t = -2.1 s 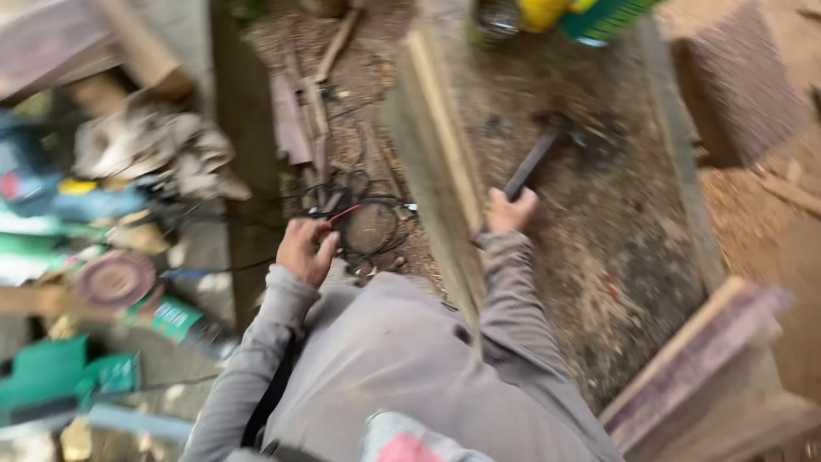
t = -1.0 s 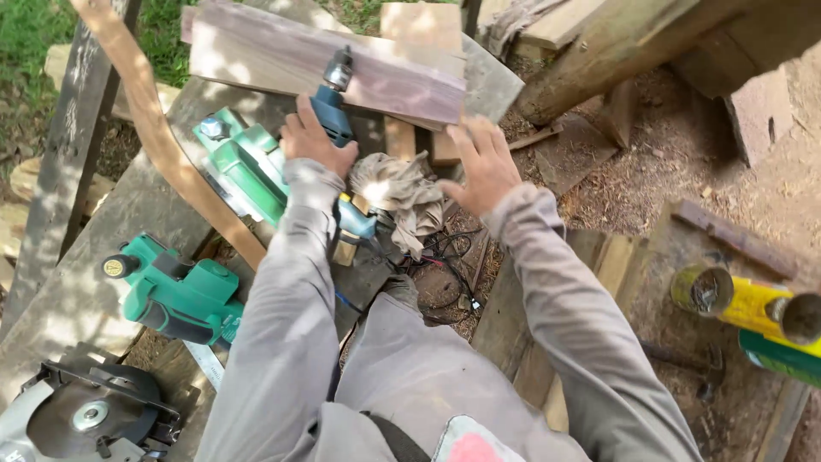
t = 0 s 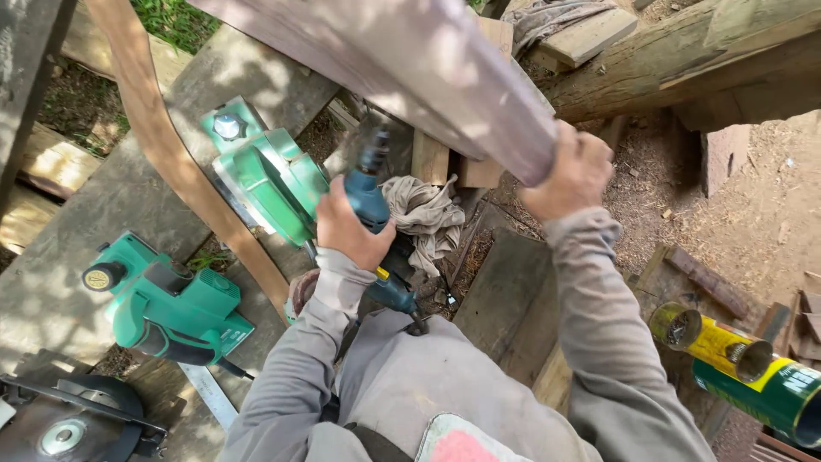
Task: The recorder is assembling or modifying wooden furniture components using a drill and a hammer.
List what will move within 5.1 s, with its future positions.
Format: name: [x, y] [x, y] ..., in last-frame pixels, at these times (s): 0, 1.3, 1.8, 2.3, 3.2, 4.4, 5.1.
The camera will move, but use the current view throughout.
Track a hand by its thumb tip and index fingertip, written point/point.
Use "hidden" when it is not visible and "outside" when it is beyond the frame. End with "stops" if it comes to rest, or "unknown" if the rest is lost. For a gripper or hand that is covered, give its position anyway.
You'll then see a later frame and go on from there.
blue electric drill: [367, 205] outside stops
tapered wooden plank: [430, 64] outside outside outside outside outside outside
tapered wooden plank: [327, 54] hidden hidden outside outside outside outside
right hand: [532, 179]/[565, 124] outside outside outside outside outside outside

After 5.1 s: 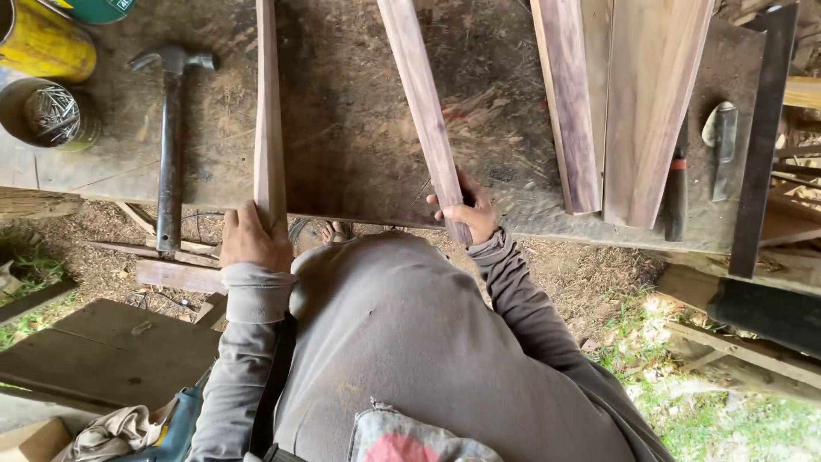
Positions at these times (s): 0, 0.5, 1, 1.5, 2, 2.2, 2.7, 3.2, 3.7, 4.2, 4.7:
tapered wooden plank: [421, 103] [441, 98] [430, 101] [417, 115] [424, 96] [433, 90] [435, 86] [408, 47] [406, 53] [406, 73] [413, 61]
tapered wooden plank: [268, 122] [278, 109] [282, 106] [272, 149] [273, 134] [273, 92] [392, 80] [434, 77] [435, 80] [433, 94] [440, 86]
left hand: [280, 219]/[257, 211] [280, 226]/[258, 205] [280, 225]/[256, 203] [238, 206]/[246, 175] [267, 168]/[280, 160] [280, 133]/[287, 125] [418, 70]/[392, 42] [421, 145]/[396, 106] [409, 189]/[394, 156] stops
right hand: [447, 213]/[446, 162] [418, 193]/[458, 172] [435, 184]/[431, 184] [438, 178]/[424, 179] [434, 179]/[422, 177] [440, 175]/[424, 173] [426, 167]/[414, 170] [418, 169]/[399, 169] stops

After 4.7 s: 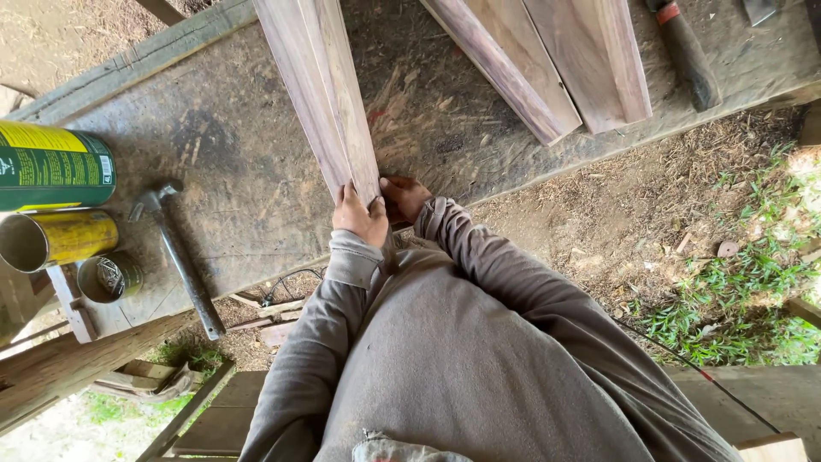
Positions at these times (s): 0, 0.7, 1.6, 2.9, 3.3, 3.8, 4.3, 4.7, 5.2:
tapered wooden plank: [308, 96] [317, 114] [312, 125] [312, 125] [312, 125] [312, 125] [312, 125] [314, 112] [321, 130]
tapered wooden plank: [344, 100] [351, 116] [351, 114] [353, 150] [352, 140] [342, 110] [343, 108] [351, 109] [376, 102]
left hand: [376, 200]/[351, 181] [374, 201]/[349, 180] [398, 243]/[372, 214] [400, 285]/[389, 267] [400, 269]/[386, 256] [397, 268]/[385, 261] [397, 266]/[385, 260] [395, 273]/[375, 258] [312, 222]/[285, 208]
right hand: [382, 179]/[371, 187] [397, 187]/[405, 190] [366, 197]/[369, 140] [370, 191]/[364, 146] [376, 201]/[365, 149] [357, 202]/[371, 146] [358, 200]/[372, 147] [352, 202]/[377, 138] [394, 193]/[398, 153]

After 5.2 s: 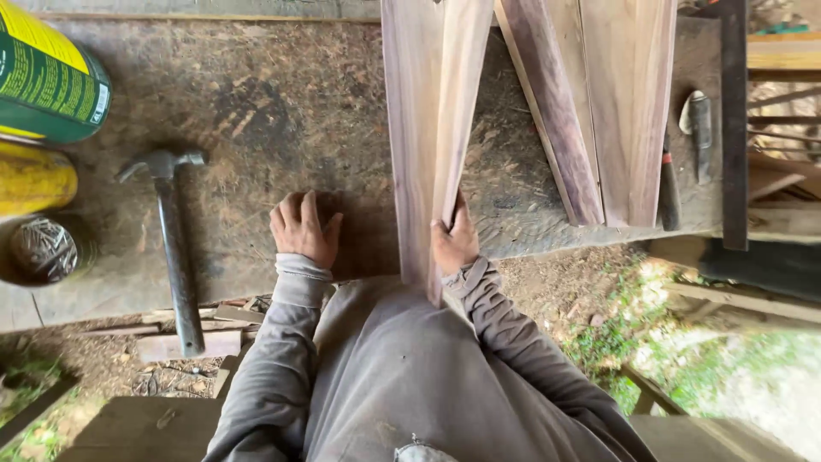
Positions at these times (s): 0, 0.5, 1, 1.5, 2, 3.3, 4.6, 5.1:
tapered wooden plank: [413, 135] [409, 123] [405, 159] [414, 117] [413, 120] [405, 111] [425, 133] [403, 147]
tapered wooden plank: [458, 128] [464, 123] [452, 171] [447, 136] [442, 137] [445, 113] [445, 135] [431, 143]
left hand: [341, 216]/[316, 191] [335, 208]/[313, 183] [332, 211]/[310, 184] [347, 224]/[335, 193] [359, 226]/[351, 196] [277, 230]/[264, 215] [451, 285]/[431, 264] [439, 280]/[416, 261]
right hand: [438, 218]/[456, 182] [450, 202]/[459, 174] [440, 218]/[452, 195] [407, 304]/[446, 278] [418, 290]/[438, 274] [411, 298]/[433, 253] [438, 163]/[468, 123] [418, 164]/[440, 128]

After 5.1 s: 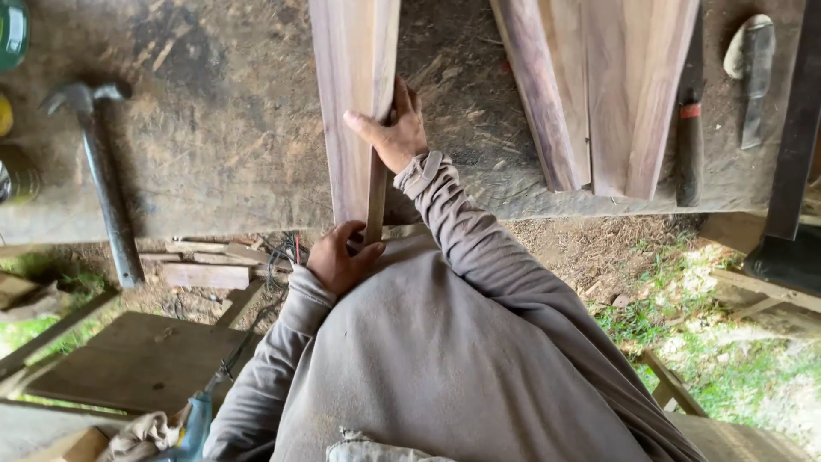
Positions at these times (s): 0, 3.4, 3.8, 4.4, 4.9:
blue electric drill: [190, 436] hidden [189, 312] [285, 135] [270, 145]
tapered wooden plank: [340, 96] [469, 53] stops
tapered wooden plank: [382, 90] outside stops
right hand: [348, 117]/[390, 72] [287, 276]/[258, 266] [290, 183]/[317, 159] outside outside

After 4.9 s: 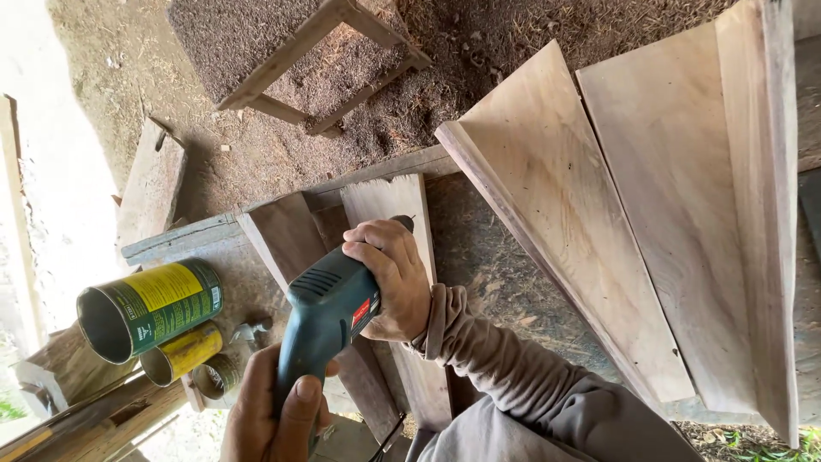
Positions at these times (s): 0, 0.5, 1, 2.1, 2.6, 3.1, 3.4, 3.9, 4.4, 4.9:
blue electric drill: [333, 299] [335, 292] [334, 285] [342, 277] [344, 275] [345, 272] [355, 259] [292, 316] [339, 354] [345, 350]
left hand: [306, 376]/[309, 352] [299, 367]/[307, 351] [303, 361]/[301, 341] [316, 336]/[310, 334] [325, 337]/[318, 338] [327, 332]/[321, 330] [343, 337]/[322, 321] [264, 410]/[234, 375] [322, 435]/[301, 401] [333, 428]/[314, 399]
right hand: [331, 298]/[350, 246] [330, 294]/[354, 237] [332, 292]/[357, 231] [339, 285]/[369, 225] [344, 290]/[370, 223] [341, 288]/[371, 221] [366, 348]/[375, 331] [371, 354]/[386, 350] [331, 359]/[338, 323] [336, 355]/[345, 321]

